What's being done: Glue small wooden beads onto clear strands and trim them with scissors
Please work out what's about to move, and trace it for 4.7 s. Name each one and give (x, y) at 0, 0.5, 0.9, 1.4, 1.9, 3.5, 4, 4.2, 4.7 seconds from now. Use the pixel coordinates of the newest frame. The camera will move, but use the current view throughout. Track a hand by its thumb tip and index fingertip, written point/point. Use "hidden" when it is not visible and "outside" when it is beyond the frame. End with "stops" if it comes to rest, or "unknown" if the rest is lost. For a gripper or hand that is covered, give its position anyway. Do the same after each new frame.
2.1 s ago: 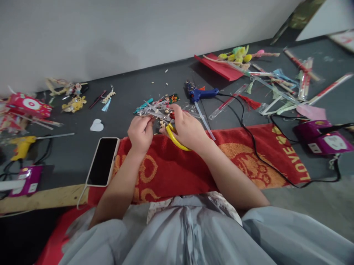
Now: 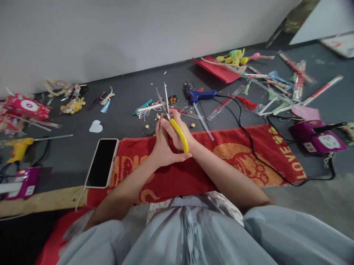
thin wooden stick: (151, 107) (150, 107) (149, 107) (154, 108) (153, 114) (154, 104) (149, 108) stops
left hand: (189, 161)/(166, 118) (188, 158)/(166, 118) (187, 157)/(166, 118) (156, 129)/(151, 118) (151, 121)/(153, 120) (177, 147)/(165, 117) (191, 156)/(163, 119) stops
right hand: (161, 121)/(164, 117) (160, 120)/(164, 115) (160, 120)/(164, 114) (165, 118)/(175, 100) (158, 128)/(168, 107) (165, 117)/(164, 112) (158, 121)/(163, 115) stops

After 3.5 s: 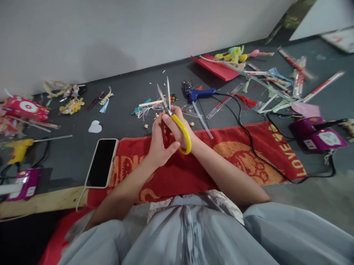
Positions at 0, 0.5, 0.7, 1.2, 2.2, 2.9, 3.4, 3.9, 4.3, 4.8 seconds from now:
yellow and red handled scissors: (171, 116) (167, 117) (167, 117) (166, 117) (167, 123) (168, 124) (169, 122) (168, 117) stops
thin wooden stick: (153, 103) (148, 107) (147, 107) (146, 107) (152, 114) (154, 115) (155, 112) (149, 109) stops
left hand: (176, 146)/(164, 116) (190, 155)/(161, 118) (190, 154)/(162, 118) (189, 154)/(161, 118) (150, 121)/(152, 120) (151, 121)/(155, 122) (153, 121)/(151, 113) (183, 154)/(164, 116) (188, 160)/(164, 117) (188, 160)/(163, 117)
right hand: (163, 116)/(163, 111) (156, 120)/(161, 114) (156, 120)/(161, 113) (155, 120)/(161, 114) (158, 129)/(168, 107) (156, 134)/(165, 108) (162, 123)/(168, 110) (160, 121)/(160, 115) (157, 122)/(160, 115) (156, 123)/(160, 115)

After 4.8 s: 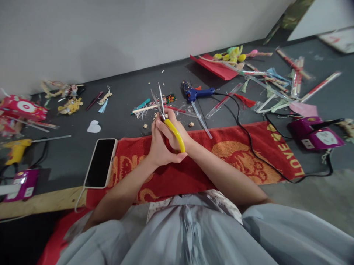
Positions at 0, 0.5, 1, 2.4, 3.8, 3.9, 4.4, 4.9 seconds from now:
thin wooden stick: (146, 109) (148, 105) (151, 112) (153, 117) (148, 109) stops
left hand: (187, 160)/(162, 116) (178, 150)/(156, 115) (154, 122)/(153, 118) (151, 121)/(155, 121) (181, 158)/(164, 116) (185, 161)/(163, 117) (186, 158)/(165, 118) (186, 158)/(164, 117)
right hand: (155, 123)/(159, 115) (157, 118)/(166, 106) (159, 124)/(169, 103) (155, 134)/(164, 105) (159, 121)/(161, 111) stops

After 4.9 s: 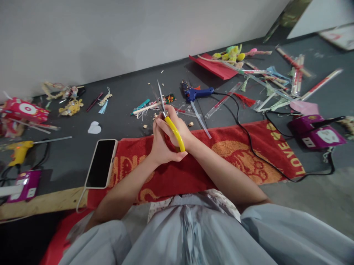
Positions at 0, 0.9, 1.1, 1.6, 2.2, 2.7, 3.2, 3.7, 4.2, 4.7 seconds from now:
yellow and red handled scissors: (166, 116) (167, 121) (166, 123) (166, 123) (166, 124) (171, 115) (164, 120) (163, 120) (162, 120) (172, 112)
thin wooden stick: (147, 109) (150, 110) (151, 117) (152, 118) (153, 117) (150, 107) (145, 110) (143, 109) (143, 109) (153, 100)
left hand: (186, 158)/(164, 117) (153, 121)/(152, 116) (152, 122)/(152, 120) (152, 123)/(153, 121) (151, 124)/(154, 121) (145, 121)/(139, 107) (184, 158)/(163, 117) (185, 154)/(163, 118) (183, 154)/(162, 118) (167, 135)/(157, 115)
right hand: (157, 121)/(159, 112) (161, 123)/(167, 105) (158, 128)/(165, 107) (155, 134)/(163, 105) (157, 131)/(162, 108) (161, 119)/(167, 108) (154, 125)/(159, 116) (154, 124)/(158, 114) (154, 123)/(158, 114) (164, 114)/(172, 103)

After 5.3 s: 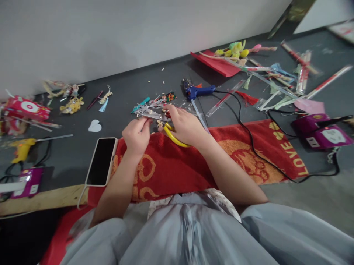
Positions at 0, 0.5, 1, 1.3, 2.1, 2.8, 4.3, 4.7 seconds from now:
thin wooden stick: (152, 116) (150, 120) (152, 118) (152, 116) (144, 107) (142, 107) (150, 107) (150, 114)
left hand: (149, 119)/(150, 119) (151, 120)/(154, 122) (151, 121)/(154, 122) (149, 120)/(152, 120) (184, 152)/(162, 116) (187, 149)/(160, 119) (147, 120)/(144, 113) (147, 117)/(146, 121)
right hand: (159, 128)/(164, 111) (157, 131)/(163, 109) (157, 133)/(164, 111) (161, 127)/(164, 110) (156, 120)/(161, 114) (154, 122)/(159, 115) (158, 122)/(164, 106) (155, 128)/(163, 107)

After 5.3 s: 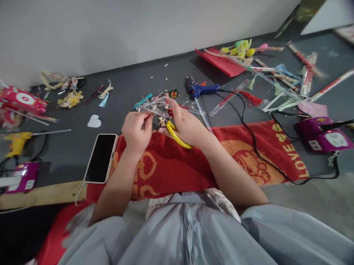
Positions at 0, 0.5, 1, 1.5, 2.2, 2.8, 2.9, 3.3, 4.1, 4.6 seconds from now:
yellow and red handled scissors: (168, 120) (168, 121) (170, 119) (170, 113) (166, 115) (165, 114) (164, 114) (165, 115) (162, 119) (163, 118)
thin wooden stick: (152, 111) (152, 112) (151, 112) (149, 100) (143, 103) (142, 102) (141, 103) (142, 104) (139, 109) (140, 107)
left hand: (151, 116)/(150, 116) (151, 116)/(152, 115) (155, 117)/(149, 109) (180, 143)/(163, 111) (186, 149)/(160, 110) (184, 151)/(158, 109) (184, 152)/(159, 109) (183, 152)/(159, 111) (186, 153)/(158, 110) (186, 150)/(160, 110)
right hand: (156, 131)/(165, 100) (159, 128)/(165, 101) (162, 120)/(168, 101) (160, 118)/(164, 109) (155, 124)/(165, 113) (155, 122)/(158, 127) (155, 122)/(158, 125) (154, 123)/(158, 127) (154, 124)/(161, 128) (154, 121)/(161, 126)

